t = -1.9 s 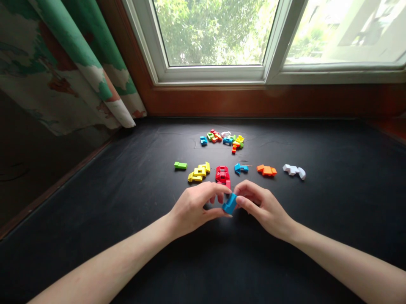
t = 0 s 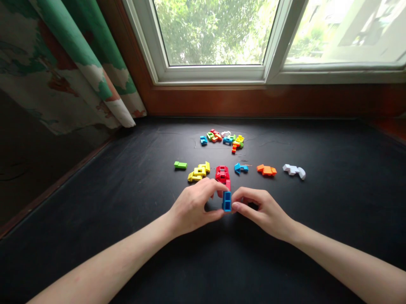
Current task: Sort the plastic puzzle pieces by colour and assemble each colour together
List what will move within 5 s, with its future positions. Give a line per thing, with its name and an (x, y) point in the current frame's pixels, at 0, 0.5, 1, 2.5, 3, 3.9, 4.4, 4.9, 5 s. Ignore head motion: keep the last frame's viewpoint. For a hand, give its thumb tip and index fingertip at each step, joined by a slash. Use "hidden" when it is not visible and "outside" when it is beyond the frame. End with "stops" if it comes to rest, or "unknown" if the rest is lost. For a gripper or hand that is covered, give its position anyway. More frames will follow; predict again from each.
blue rectangular puzzle piece: (227, 201) (227, 204) (227, 205) (248, 170) stops
blue slotted puzzle piece: (204, 140) (204, 140) (204, 140) (204, 140) (204, 140) (204, 140) (204, 139) (207, 138) (212, 140)
left hand: (221, 207)/(226, 195) (229, 209)/(229, 196) (229, 210)/(226, 198) (221, 197)/(222, 190) (221, 196)/(222, 189) (222, 192)/(225, 187) (205, 145)/(206, 133) (208, 143)/(211, 131) (213, 146)/(214, 130)
right hand: (231, 205)/(231, 209) (229, 208)/(229, 212) (228, 211)/(228, 212) (254, 171)/(253, 168) (252, 172)/(252, 169) (248, 174)/(245, 166) (250, 174)/(244, 171) stops

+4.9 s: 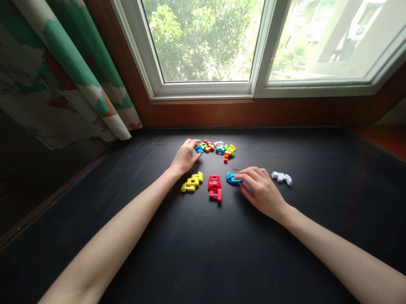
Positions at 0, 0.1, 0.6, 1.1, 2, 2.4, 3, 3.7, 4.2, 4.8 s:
blue slotted puzzle piece: (199, 149) (204, 152) (220, 196) (220, 198) (224, 199) stops
left hand: (200, 154)/(203, 143) (205, 157)/(205, 142) (221, 204)/(219, 183) (223, 208)/(220, 184) (221, 206)/(222, 190) (220, 204)/(221, 187) (219, 204)/(222, 188) (223, 207)/(222, 197) (221, 204)/(222, 200) (221, 204)/(222, 201)
right hand: (241, 183)/(234, 182) (241, 183)/(234, 181) (236, 195)/(233, 194) (231, 202)/(229, 197) (231, 201)/(233, 195) (232, 200)/(231, 194) (231, 201)/(230, 196) (231, 202)/(230, 201) (232, 203)/(232, 198) (232, 203)/(228, 195)

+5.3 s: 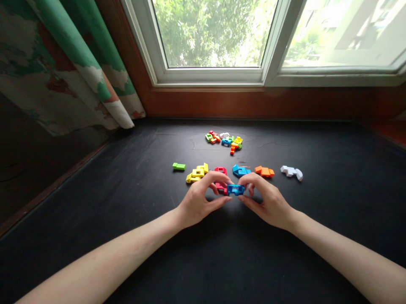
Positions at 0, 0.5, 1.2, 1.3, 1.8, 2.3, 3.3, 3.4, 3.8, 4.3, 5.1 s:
blue slotted puzzle piece: (236, 190) (236, 191) (235, 192) (234, 192) (234, 192) (245, 174) (244, 177) (244, 177) (243, 179) (244, 175) (244, 175)
left hand: (230, 198)/(230, 183) (227, 195)/(231, 187) (230, 197)/(231, 187) (230, 197)/(230, 185) (231, 198)/(230, 184) (224, 190)/(226, 185) (224, 191)/(229, 186) (224, 191)/(229, 187) (224, 190)/(229, 186) (224, 163)/(224, 158) (228, 159)/(226, 157)
right hand: (241, 195)/(240, 189) (242, 195)/(239, 190) (242, 194)/(240, 191) (241, 195)/(240, 191) (241, 197)/(238, 190) (250, 179)/(247, 172) (244, 183)/(237, 170) (244, 182)/(238, 170) (244, 185)/(236, 176) (244, 197)/(237, 200) (252, 189)/(246, 192)

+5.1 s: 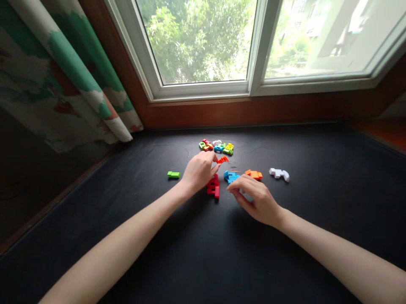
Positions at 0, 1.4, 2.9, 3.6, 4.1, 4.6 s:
orange notched puzzle piece: (222, 160) (217, 200) stops
left hand: (217, 165)/(215, 163) (208, 203)/(212, 199) (211, 205)/(213, 201) stops
right hand: (234, 192)/(229, 194) (225, 204)/(222, 199) stops

